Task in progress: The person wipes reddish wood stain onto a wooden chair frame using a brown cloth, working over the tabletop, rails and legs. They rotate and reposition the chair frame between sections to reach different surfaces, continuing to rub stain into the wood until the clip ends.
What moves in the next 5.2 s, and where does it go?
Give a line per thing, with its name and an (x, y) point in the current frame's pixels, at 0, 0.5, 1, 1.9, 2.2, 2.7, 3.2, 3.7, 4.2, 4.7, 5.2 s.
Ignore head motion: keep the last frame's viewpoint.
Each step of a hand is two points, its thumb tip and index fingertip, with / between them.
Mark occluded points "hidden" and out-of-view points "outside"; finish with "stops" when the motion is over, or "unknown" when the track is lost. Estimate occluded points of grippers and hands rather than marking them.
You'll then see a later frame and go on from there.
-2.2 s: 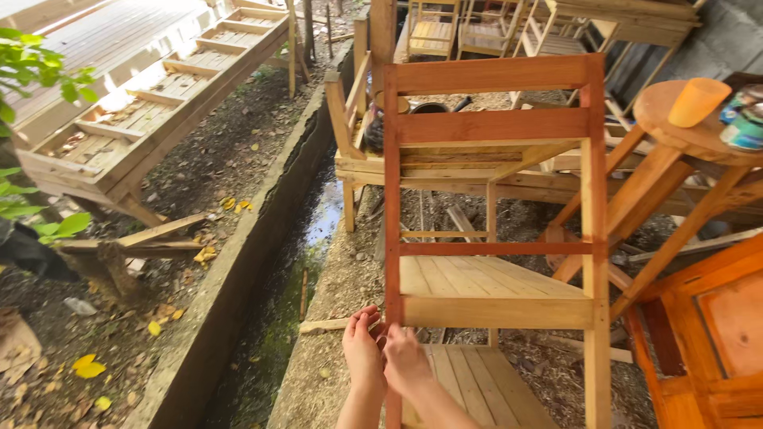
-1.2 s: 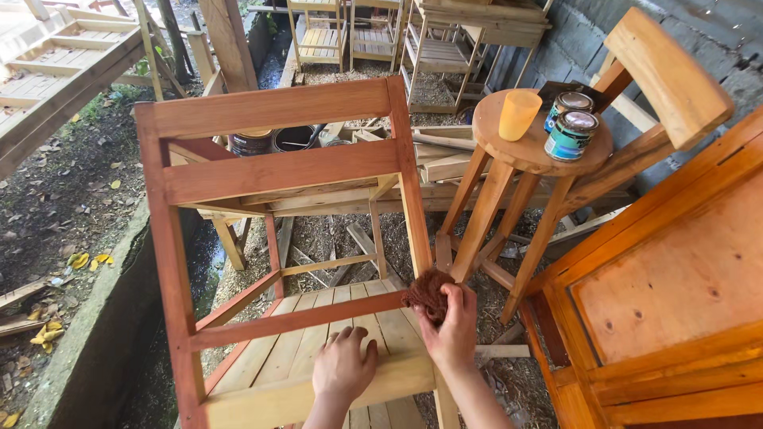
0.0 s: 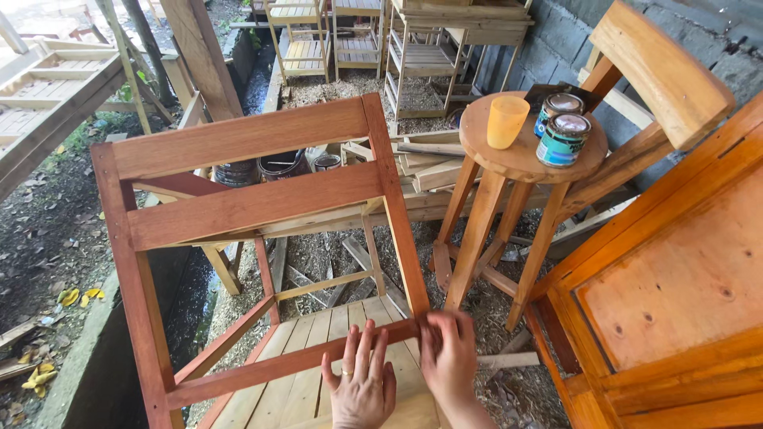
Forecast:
brown staining cloth: (434, 334) (391, 186) (454, 423) (418, 287) outside (400, 206) (401, 226) (430, 318) (351, 312) (337, 288) (358, 264)
left hand: (386, 367)/(377, 330) (380, 365)/(371, 331) (380, 363)/(374, 329) (377, 362)/(373, 328) (379, 360)/(377, 328) (379, 363)/(372, 329) (374, 355)/(363, 320) (374, 349)/(368, 314) (337, 298)/(349, 289) (347, 278)/(326, 270) (367, 261)/(345, 255)
right hand: (424, 325)/(431, 316) (387, 192)/(389, 179) outside/(450, 418) (414, 291)/(417, 282) outside/(455, 417) (395, 206)/(398, 197) (392, 233)/(394, 220) (420, 320)/(427, 301) (355, 321)/(361, 280) (389, 294)/(397, 269) (376, 384)/(371, 380)

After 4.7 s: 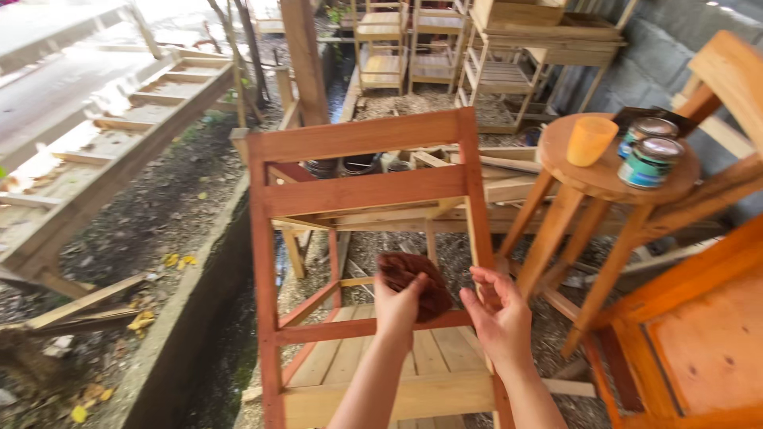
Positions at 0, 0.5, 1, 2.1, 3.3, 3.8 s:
brown staining cloth: (415, 284) (432, 265) (462, 240) (461, 232) stops
left hand: (426, 275)/(405, 266) (442, 264)/(420, 255) (458, 223)/(452, 225) (466, 225)/(459, 225) (467, 216)/(462, 215) (462, 214)/(463, 214)
right hand: (466, 295)/(475, 273) (439, 379)/(435, 374) (424, 387)/(431, 363) (441, 360)/(449, 332) (442, 368)/(452, 341) (447, 364)/(458, 340)

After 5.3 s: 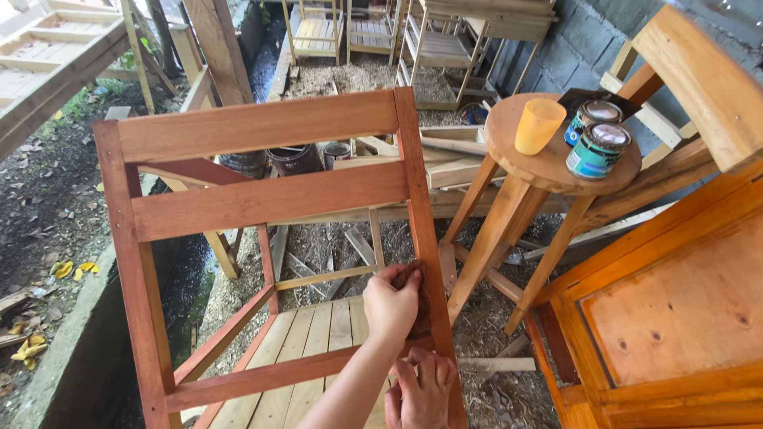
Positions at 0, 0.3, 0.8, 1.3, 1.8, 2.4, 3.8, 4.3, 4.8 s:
brown staining cloth: (411, 292) (415, 264) (409, 276) (399, 233) (408, 293) (417, 332) (411, 323) (403, 321) (414, 315)
left hand: (415, 264)/(407, 264) (415, 249)/(410, 249) (411, 254)/(405, 257) (401, 207)/(398, 208) (414, 273)/(409, 271) (425, 332)/(423, 322) (412, 322)/(416, 312) (412, 322)/(414, 313) (414, 312)/(412, 301)
right hand: (395, 386)/(394, 368) (396, 385)/(396, 366) (396, 384)/(396, 367) (396, 386)/(395, 369) (394, 381)/(394, 365) (398, 379)/(397, 365) (394, 372)/(395, 357) stops

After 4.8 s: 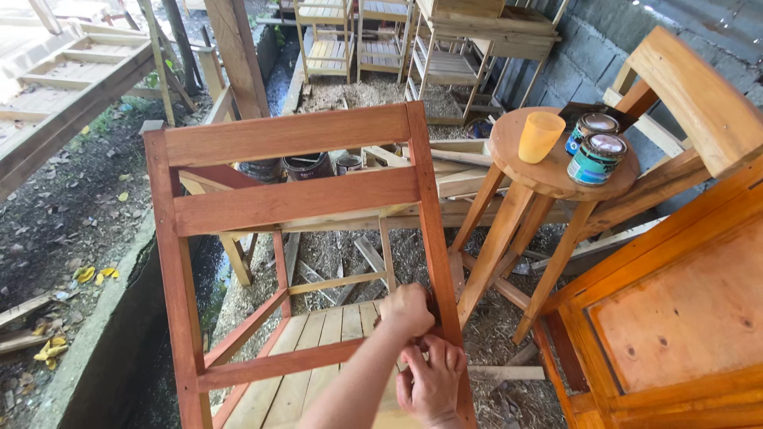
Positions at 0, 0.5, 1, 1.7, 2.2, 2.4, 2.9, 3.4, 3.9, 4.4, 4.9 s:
brown staining cloth: (423, 317) (418, 306) (418, 315) (418, 330) (406, 327) (397, 317) (399, 314) (391, 314) (399, 315) (337, 312) (339, 337)
left hand: (424, 314)/(421, 303) (426, 294)/(422, 287) (418, 302)/(421, 292) (424, 324)/(421, 315) (425, 320)/(421, 309) (420, 316)/(418, 306) (425, 320)/(431, 312) (429, 326)/(423, 317) (418, 311)/(418, 302) (339, 275)/(333, 268) (293, 334)/(301, 327)
right hand: (406, 368)/(405, 354) (401, 372)/(403, 361) (404, 370)/(405, 363) (405, 371)/(405, 367) (406, 368)/(407, 367) (407, 365)/(408, 363) (408, 364)/(406, 360) (406, 361)/(405, 350) (407, 360)/(406, 359) (401, 343)/(400, 338) (335, 327)/(339, 295)

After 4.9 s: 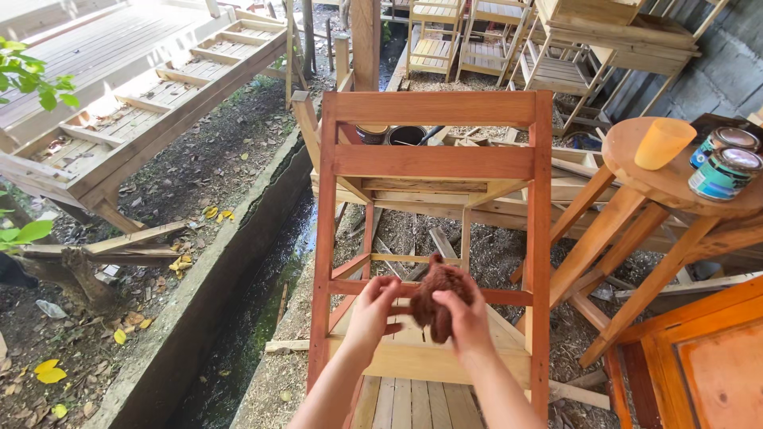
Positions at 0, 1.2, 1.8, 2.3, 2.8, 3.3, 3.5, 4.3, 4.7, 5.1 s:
brown staining cloth: (436, 299) (375, 290) (410, 289) (373, 295) (375, 305) (503, 308) (460, 304) (394, 305) (482, 305) (365, 293)
left hand: (397, 287)/(401, 285) (369, 320)/(355, 297) (373, 326)/(360, 304) (366, 327)/(355, 307) (364, 327)/(351, 303) (372, 329)/(358, 306) (374, 331)/(360, 309) (372, 329)/(368, 303) (372, 328)/(357, 304) (370, 324)/(354, 301)
right hand: (436, 289)/(441, 265) (366, 282)/(369, 289) (396, 284)/(389, 288) (348, 289)/(349, 298) (359, 291)/(364, 302) (479, 301)/(483, 314) (444, 304)/(440, 316) (388, 298)/(389, 308) (465, 305)/(465, 308) (352, 290)/(357, 295)

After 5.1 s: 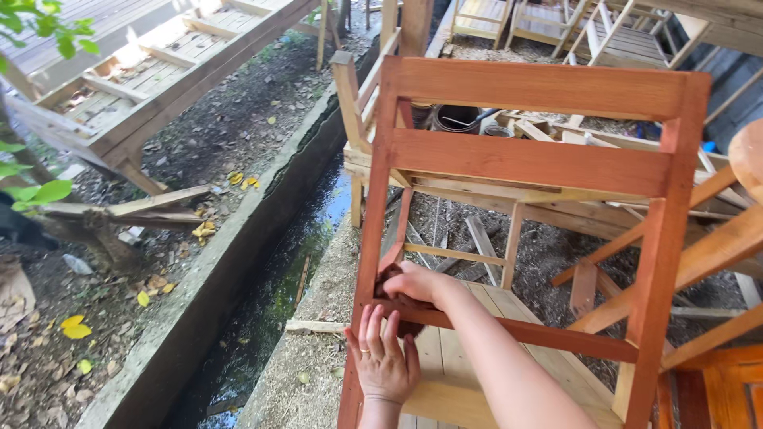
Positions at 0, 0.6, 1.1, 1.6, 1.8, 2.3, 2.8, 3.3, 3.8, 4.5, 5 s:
brown staining cloth: (399, 296) (441, 302) (514, 317) (405, 298) (415, 300) (561, 329) (440, 294) (497, 289) (528, 325) (554, 357) (546, 360)
left hand: (406, 337)/(390, 310) (403, 328)/(398, 298) (409, 336)/(401, 311) (409, 338)/(400, 310) (406, 335)/(396, 308) (402, 339)/(394, 313) (399, 336)/(388, 311) (503, 292)/(486, 272) (551, 312)/(548, 310) (577, 359)/(569, 342) (555, 348)/(561, 355)
right hand: (386, 291)/(390, 297) (433, 294)/(433, 302) (499, 312)/(495, 313) (398, 290)/(401, 295) (408, 294)/(410, 301) (543, 322)/(536, 328) (440, 298)/(430, 281) (568, 315)/(535, 302) (532, 392)/(534, 392) (523, 402)/(530, 399) (513, 406)/(521, 403)

